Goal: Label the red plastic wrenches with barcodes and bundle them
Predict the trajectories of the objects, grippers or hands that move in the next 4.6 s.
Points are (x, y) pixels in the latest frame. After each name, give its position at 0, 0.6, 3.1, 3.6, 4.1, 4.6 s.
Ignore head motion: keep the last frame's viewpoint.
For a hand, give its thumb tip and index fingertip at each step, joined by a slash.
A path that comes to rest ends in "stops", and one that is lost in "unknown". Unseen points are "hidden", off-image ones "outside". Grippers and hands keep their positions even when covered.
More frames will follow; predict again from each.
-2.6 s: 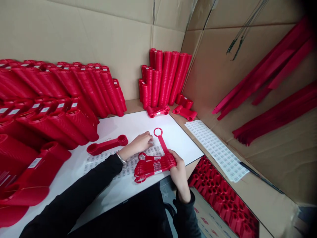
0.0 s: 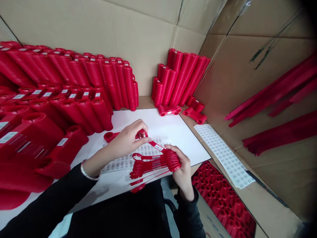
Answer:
stack of red plastic wrenches: (156, 162) (132, 173) (138, 121) stops
stack of red plastic wrenches: (114, 137) (114, 137) (125, 137) (128, 138) (133, 131) (133, 127)
sheet of barcode labels: (131, 157) (131, 157) (131, 157) (131, 157) (131, 157) (137, 161)
left hand: (150, 138)/(146, 137) (127, 200)/(127, 164) (125, 137)/(126, 135) (124, 140)/(127, 139) (125, 131)/(132, 122) (115, 139)/(114, 129)
right hand: (168, 157)/(163, 147) (146, 164)/(141, 160) (136, 131)/(134, 133) (134, 138)/(136, 137) (146, 132)/(141, 135) (147, 132)/(141, 132)

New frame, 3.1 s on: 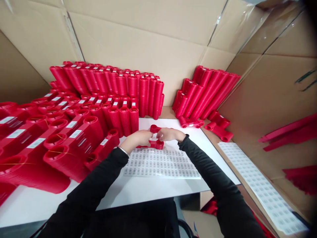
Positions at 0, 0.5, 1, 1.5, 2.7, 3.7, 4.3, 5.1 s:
stack of red plastic wrenches: (153, 144) (154, 145) (161, 140) (161, 136) (190, 164) (171, 149) (171, 148) (166, 156)
sheet of barcode labels: (161, 163) (161, 163) (161, 163) (165, 171) (147, 165) (154, 166) stops
thin rubber band: hidden hidden hidden (134, 140) (146, 140) stops
left hand: (151, 145)/(151, 142) (149, 147)/(150, 146) (152, 139)/(158, 131) (143, 145)/(142, 135) (178, 163)/(179, 166) (172, 150)/(170, 153) (171, 150)/(170, 154) (161, 141)/(162, 136)
right hand: (161, 140)/(157, 141) (157, 146)/(158, 146) (171, 143)/(165, 144) (172, 143)/(166, 142) (190, 183)/(185, 175) (176, 165)/(172, 162) (177, 166)/(172, 162) (171, 172)/(166, 167)

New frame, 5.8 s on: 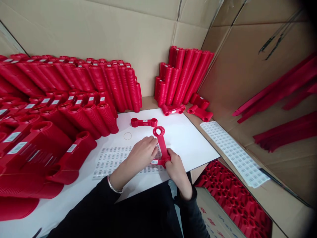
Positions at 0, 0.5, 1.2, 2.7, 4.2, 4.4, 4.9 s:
right hand: (168, 161)/(163, 157) (170, 160)/(164, 155) (170, 160)/(164, 155) (164, 156)/(159, 153) stops

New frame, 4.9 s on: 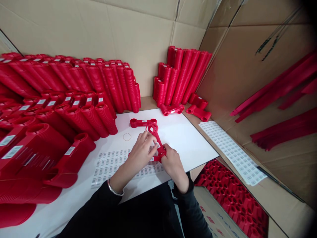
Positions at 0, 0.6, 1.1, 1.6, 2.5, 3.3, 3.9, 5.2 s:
stack of red plastic wrenches: (158, 144) (157, 145) (157, 146) (155, 146) (154, 149) (142, 158) (145, 160) (159, 151)
left hand: (156, 144)/(156, 145) (159, 146)/(156, 144) (153, 147)/(155, 152) (150, 151)/(151, 155) (150, 149)/(151, 152) (143, 140)/(138, 126) (133, 143)/(134, 137) (160, 149)/(159, 152)
right hand: (165, 155)/(160, 152) (165, 158)/(160, 155) (167, 160)/(160, 155) (166, 160)/(160, 153) (165, 164)/(157, 157) (158, 173)/(152, 169) (159, 171)/(150, 165) (168, 161)/(161, 155)

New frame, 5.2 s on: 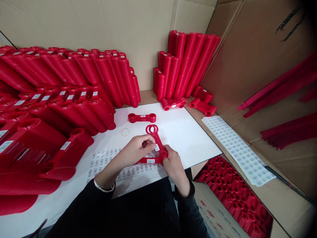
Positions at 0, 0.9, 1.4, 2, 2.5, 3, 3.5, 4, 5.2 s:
stack of red plastic wrenches: (155, 147) (152, 146) (154, 147) (148, 150) (149, 150) (153, 148) (150, 148) (150, 148) (147, 148)
left hand: (156, 145)/(154, 149) (152, 142)/(151, 146) (152, 142)/(151, 140) (143, 132)/(141, 123) (142, 135)/(142, 126) (139, 140)/(142, 142) (143, 144)/(147, 147) (144, 146)/(145, 149) (147, 143)/(146, 147)
right hand: (165, 157)/(158, 151) (163, 159)/(155, 152) (164, 161)/(155, 154) (161, 165)/(152, 158) (163, 164)/(153, 154) (165, 160)/(157, 149) (161, 158)/(154, 150) (162, 158)/(154, 150) (159, 159)/(151, 150)

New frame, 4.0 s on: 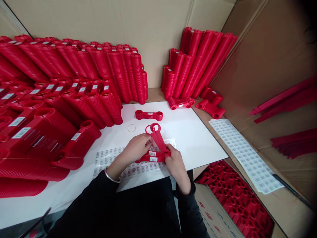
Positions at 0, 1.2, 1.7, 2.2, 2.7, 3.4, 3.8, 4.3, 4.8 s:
stack of red plastic wrenches: (157, 146) (154, 145) (156, 146) (151, 150) stops
left hand: (151, 143)/(152, 147) (156, 140)/(154, 144) (157, 141)/(156, 139) (150, 131)/(148, 119) (140, 134)/(143, 130) (145, 143)/(145, 147) (152, 140)/(150, 144) stops
right hand: (168, 156)/(160, 148) (165, 157)/(158, 147) (166, 158)/(158, 149) (163, 162)/(154, 154) (164, 159)/(155, 148) (163, 157)/(155, 150) (162, 156)/(155, 148) (161, 158)/(153, 149) (162, 158)/(153, 149)

